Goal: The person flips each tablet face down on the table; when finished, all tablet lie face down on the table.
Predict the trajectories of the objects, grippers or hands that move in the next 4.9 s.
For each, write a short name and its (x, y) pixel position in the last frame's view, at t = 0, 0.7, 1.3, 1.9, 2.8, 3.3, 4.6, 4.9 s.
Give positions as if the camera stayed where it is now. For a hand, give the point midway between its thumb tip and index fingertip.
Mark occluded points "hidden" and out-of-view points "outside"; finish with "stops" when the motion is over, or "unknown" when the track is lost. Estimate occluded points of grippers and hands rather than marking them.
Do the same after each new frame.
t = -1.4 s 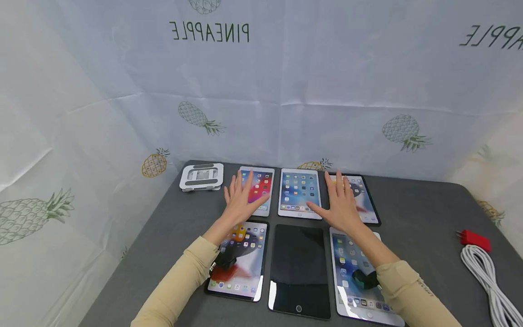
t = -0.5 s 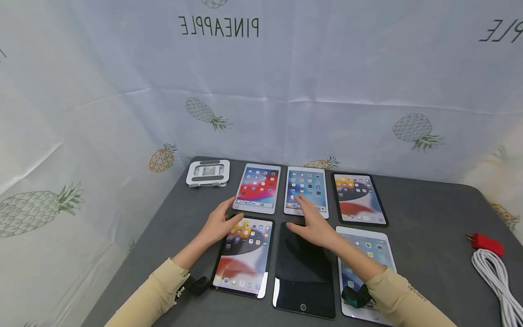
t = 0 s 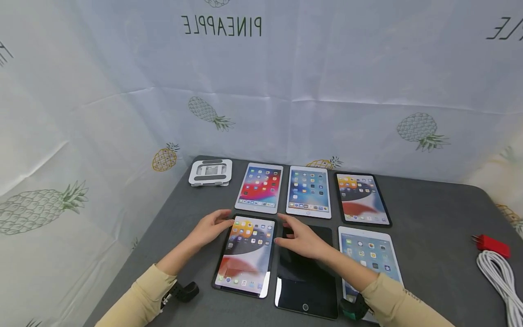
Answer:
silver tablet with black bezel: (247, 253) (247, 253) (246, 253) (244, 251) (246, 247) (251, 248) (261, 249) (267, 249)
left hand: (230, 218) (228, 233) (229, 235) (224, 226) (242, 214) (250, 215) (258, 228) (260, 236)
right hand: (276, 228) (273, 245) (269, 244) (267, 243) (259, 243) (260, 234) (263, 230) (270, 230)

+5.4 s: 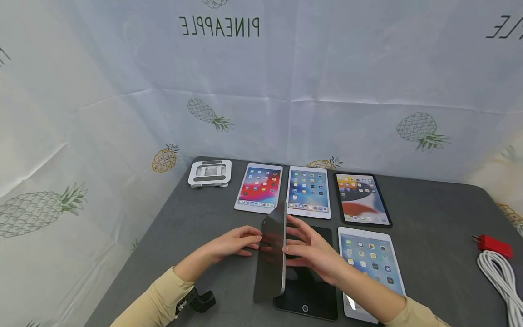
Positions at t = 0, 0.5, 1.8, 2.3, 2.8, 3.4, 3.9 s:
silver tablet with black bezel: (272, 252) (266, 252) (243, 252) stops
left hand: (260, 239) (252, 236) (227, 229) (227, 229) (227, 231) (256, 225) (283, 239)
right hand: (285, 232) (289, 238) (270, 248) (268, 253) (269, 254) (293, 248) (333, 247)

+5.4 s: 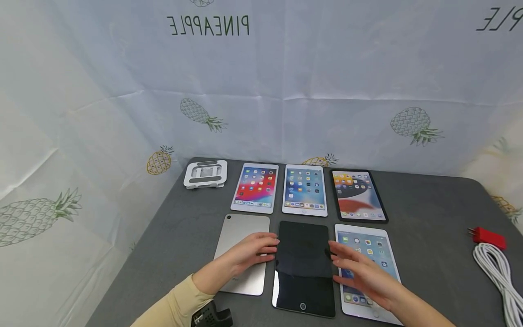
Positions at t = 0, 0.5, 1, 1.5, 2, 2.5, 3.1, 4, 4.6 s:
space gray tablet with dark screen: (304, 266) (300, 264) (293, 260) (290, 258) (290, 256) (292, 255) (294, 255) (304, 257) (310, 258)
left hand: (277, 242) (275, 239) (272, 234) (275, 232) (282, 230) (289, 231) (292, 233) (301, 245) (297, 253)
right hand: (334, 253) (329, 251) (319, 249) (309, 248) (300, 250) (300, 242) (299, 236) (309, 239) (324, 240)

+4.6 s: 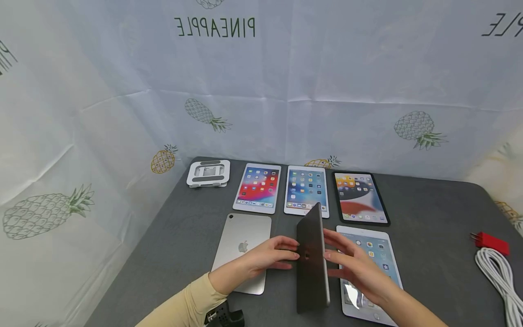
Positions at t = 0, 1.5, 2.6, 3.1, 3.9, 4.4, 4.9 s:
left hand: (299, 253) (286, 252) (284, 252) (284, 252) (285, 250) (314, 251) (335, 259)
right hand: (325, 241) (336, 259) (333, 258) (333, 262) (334, 264) (357, 253) (389, 259)

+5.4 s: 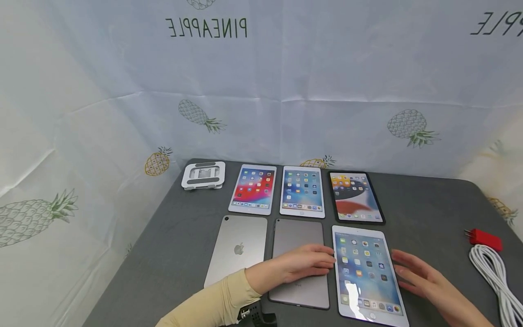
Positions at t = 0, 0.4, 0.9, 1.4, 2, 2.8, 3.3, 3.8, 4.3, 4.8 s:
gold tablet with white bezel: (365, 272) (365, 272) (365, 273) (359, 266) (351, 258) (344, 251) (352, 255) (361, 257) (367, 258) (375, 261)
left hand: (336, 261) (338, 260) (340, 261) (336, 255) (333, 244) (342, 239) (350, 242) (352, 260) (350, 266) (351, 266)
right hand: (398, 261) (398, 262) (398, 261) (391, 257) (370, 252) (349, 245) (356, 233) (372, 235) (384, 237) (402, 248)

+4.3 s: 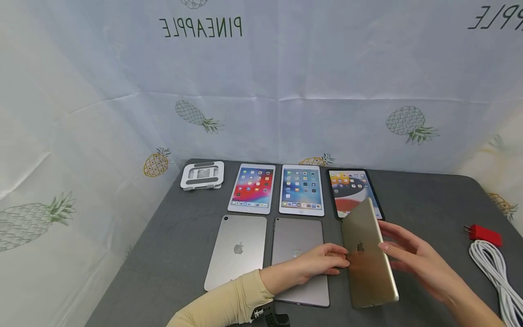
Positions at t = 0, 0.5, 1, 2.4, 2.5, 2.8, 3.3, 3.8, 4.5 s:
gold tablet with white bezel: (368, 254) (375, 257) (376, 260) (369, 266) stops
left hand: (350, 263) (351, 263) (348, 263) (344, 264) (344, 263) (337, 258) (300, 220) (249, 194) (225, 196)
right hand: (385, 233) (402, 243) (408, 252) (395, 264) (393, 262) (376, 250) (330, 222) (287, 215) (268, 208)

